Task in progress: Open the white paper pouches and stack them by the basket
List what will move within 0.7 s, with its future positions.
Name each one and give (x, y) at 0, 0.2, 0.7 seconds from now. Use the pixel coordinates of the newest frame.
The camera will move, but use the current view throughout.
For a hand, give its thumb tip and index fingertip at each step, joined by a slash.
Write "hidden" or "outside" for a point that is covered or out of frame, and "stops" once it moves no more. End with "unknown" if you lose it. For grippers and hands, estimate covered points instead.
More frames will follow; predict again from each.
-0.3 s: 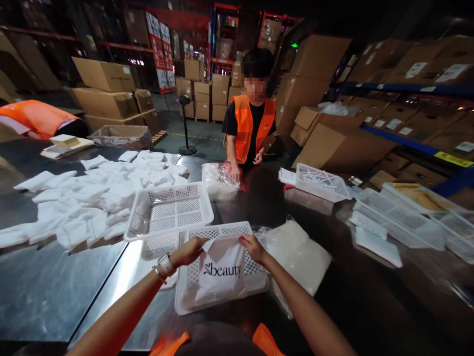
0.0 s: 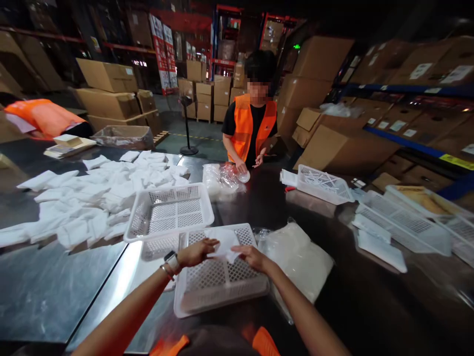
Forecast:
white pouch with beauty logo: (224, 244) (222, 258) (224, 249)
left hand: (214, 258)/(214, 260) (209, 275)/(209, 276) (208, 247)/(207, 257)
right hand: (239, 256)/(230, 254) (239, 271)/(230, 271) (240, 246)/(240, 258)

